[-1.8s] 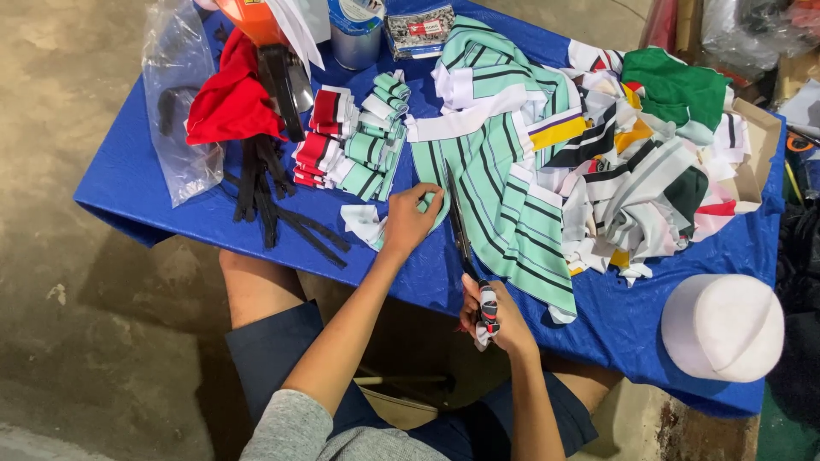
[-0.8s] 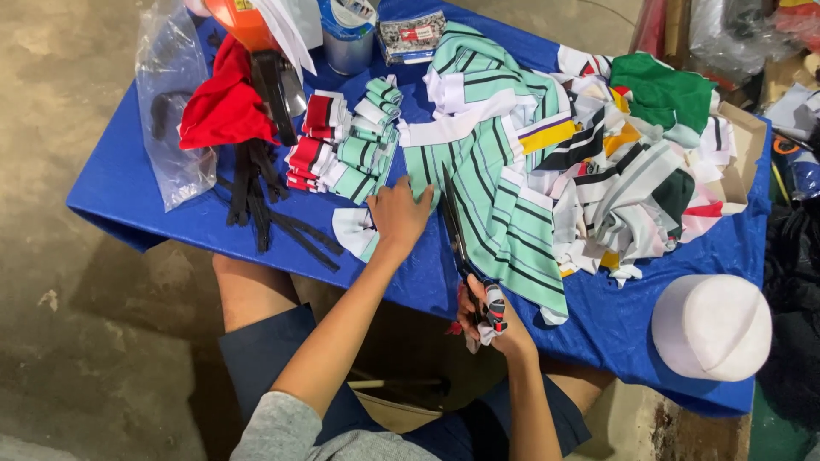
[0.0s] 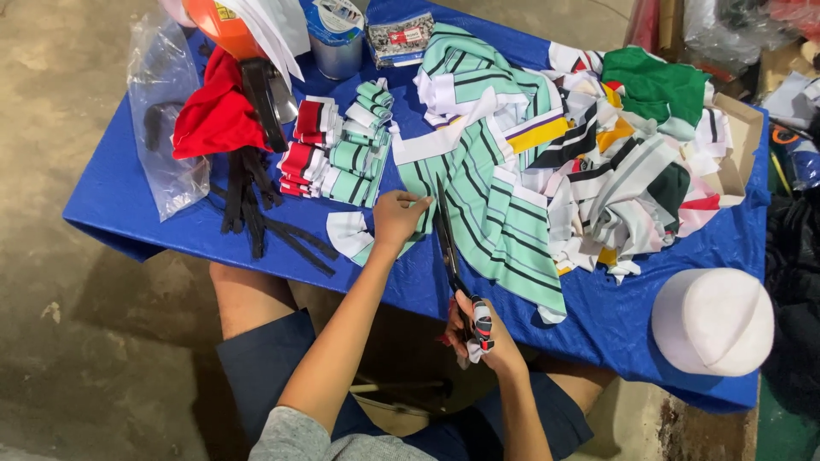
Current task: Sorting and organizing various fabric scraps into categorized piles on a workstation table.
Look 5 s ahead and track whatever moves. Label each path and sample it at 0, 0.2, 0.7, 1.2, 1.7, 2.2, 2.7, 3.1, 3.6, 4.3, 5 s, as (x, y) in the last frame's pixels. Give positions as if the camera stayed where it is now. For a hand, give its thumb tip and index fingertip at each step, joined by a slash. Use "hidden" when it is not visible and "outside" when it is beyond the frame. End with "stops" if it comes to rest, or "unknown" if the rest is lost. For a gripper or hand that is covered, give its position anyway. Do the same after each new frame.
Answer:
black scissors with cloth-wrapped handles: (454, 274) (455, 273) (453, 269) (454, 265) (452, 261) (450, 263) (448, 262) (447, 259) (446, 258) (446, 253) (446, 248)
right hand: (439, 287)/(450, 322) (447, 289)/(454, 323) (449, 290)/(455, 324) (451, 286)/(458, 319) (446, 290)/(450, 317) (445, 285)/(455, 319) (443, 282)/(458, 317) (441, 280)/(447, 309) (442, 276)/(453, 312) (442, 268)/(454, 304) (442, 259)/(453, 292)

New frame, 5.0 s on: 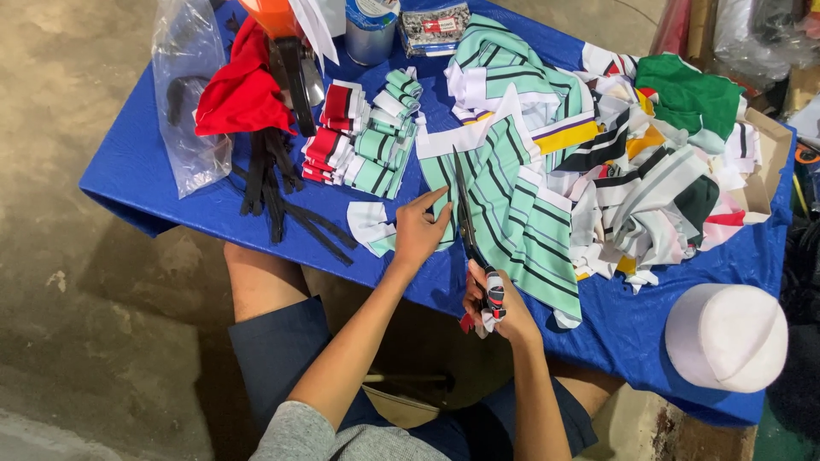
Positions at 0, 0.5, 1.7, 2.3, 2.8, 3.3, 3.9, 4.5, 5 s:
black scissors with cloth-wrapped handles: (470, 246) (470, 246) (475, 235) (479, 231) (481, 230) (475, 241) (478, 238) (481, 233) (478, 230)
left hand: (447, 204)/(448, 186) (446, 205)/(448, 186) (445, 210)/(441, 186) (446, 174)/(432, 190) (452, 168)/(434, 159) (452, 167)/(433, 165) (431, 168)/(430, 166) (431, 172)/(415, 156) (428, 174)/(434, 162)
right hand: (466, 257)/(474, 291) (465, 264)/(472, 297) (470, 248)/(483, 277) (481, 260)/(477, 254) (476, 253)/(476, 262) (472, 253)/(477, 270) (476, 265)/(489, 280) stops

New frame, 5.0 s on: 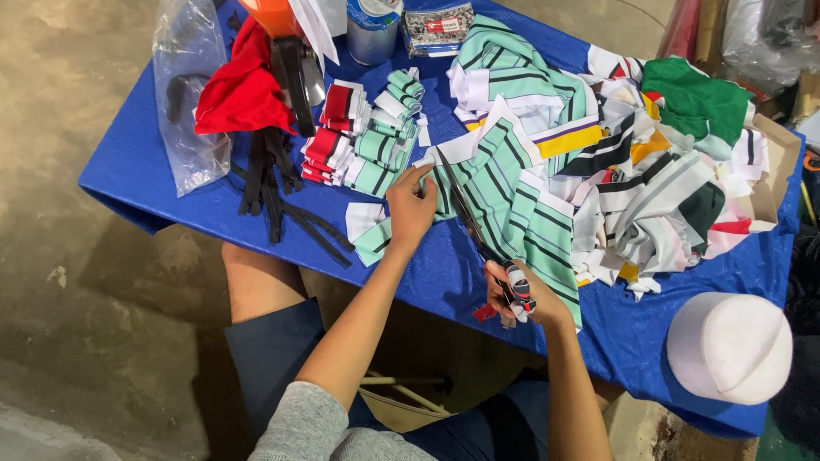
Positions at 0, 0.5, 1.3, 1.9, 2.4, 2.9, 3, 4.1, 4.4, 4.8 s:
right hand: (478, 267)/(482, 287) (476, 275)/(472, 272) (472, 274)/(466, 281) (474, 269)/(463, 271) (466, 271)/(476, 294) (470, 262)/(468, 259) (467, 254)/(472, 271) (471, 255)/(477, 268) (486, 258)/(490, 272) (478, 259)/(467, 259)

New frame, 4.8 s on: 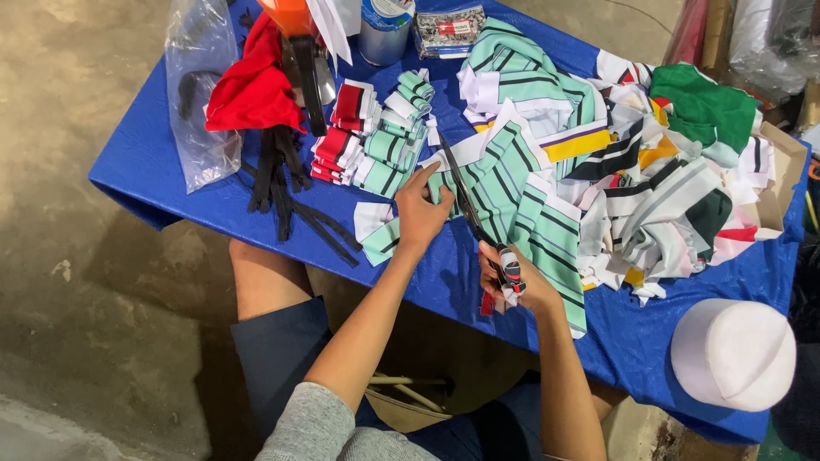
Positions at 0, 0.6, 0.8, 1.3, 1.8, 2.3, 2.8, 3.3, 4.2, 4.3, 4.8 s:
left hand: (440, 188)/(439, 164) (442, 189)/(441, 162) (441, 189)/(441, 162) (441, 189)/(442, 163) (440, 190)/(442, 164) (439, 190)/(442, 165) (438, 192)/(444, 168) (436, 192)/(443, 168) (449, 213)/(454, 171) stops
right hand: (484, 261)/(473, 260) (470, 237)/(484, 262) (469, 235)/(484, 264) (474, 224)/(494, 260) (468, 227)/(494, 260) (471, 235)/(486, 260) (468, 229)/(485, 261) (471, 234)/(488, 267) (489, 253)/(474, 278) (497, 256)/(479, 281) (514, 255)/(501, 288)

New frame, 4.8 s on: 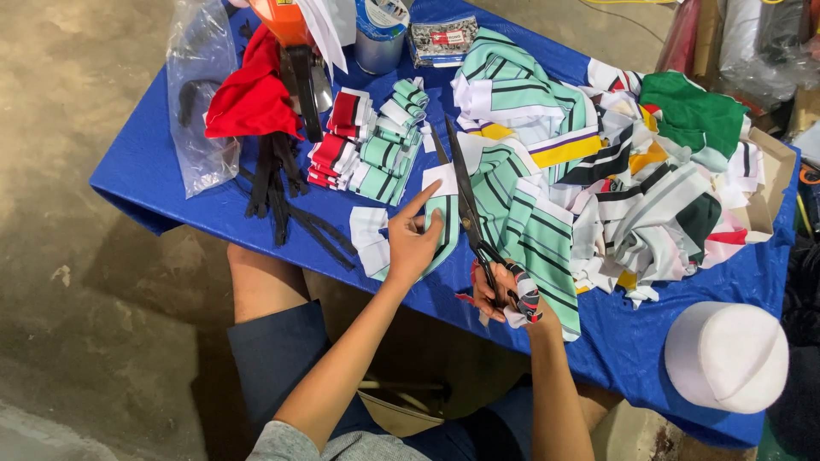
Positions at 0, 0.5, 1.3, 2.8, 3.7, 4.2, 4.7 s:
black scissors with cloth-wrapped handles: (473, 229) (473, 231) (594, 213) (590, 221) stops
mint striped strip with white ends: (432, 256) (432, 258) (385, 239) (417, 262) (459, 239) (406, 218) (406, 218)
left hand: (435, 213)/(440, 176) (438, 214)/(441, 177) (409, 151)/(389, 118) (466, 278)/(476, 274) (393, 110)/(412, 96) (397, 118)/(406, 117) (393, 137)/(401, 123)
right hand: (504, 258)/(491, 291) (496, 259)/(491, 289) (555, 239)/(567, 272) (457, 284)/(455, 262) (492, 252)/(503, 223) (405, 150)/(422, 105) (405, 141)/(414, 111)

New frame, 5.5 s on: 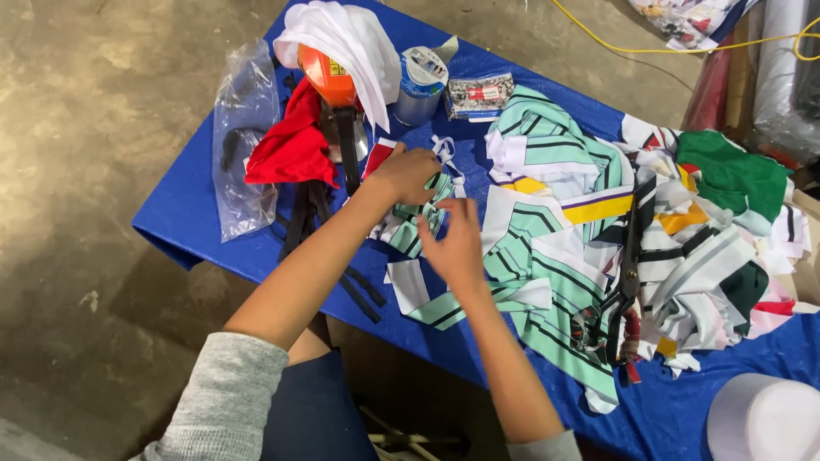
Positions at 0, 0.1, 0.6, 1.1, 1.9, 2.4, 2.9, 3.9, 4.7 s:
stack of small mint striped pieces: (420, 211) (420, 211) (420, 206) (422, 201) (424, 202) (420, 200) (425, 200) (449, 186) (479, 203)
left hand: (433, 191)/(437, 173) (433, 191)/(439, 173) (434, 183)/(440, 166) (437, 176)/(443, 163) (400, 259)/(408, 237) (422, 263)/(419, 224) (427, 262)/(420, 223) (440, 228)/(422, 203) (456, 224)/(446, 205)
right hand: (420, 219)/(439, 207) (410, 223)/(428, 207) (412, 225)/(417, 212) (408, 225)/(412, 211) (419, 230)/(419, 226) (434, 207)/(424, 171) (448, 180)/(454, 169) (467, 172)/(470, 173) (487, 197)/(491, 201)

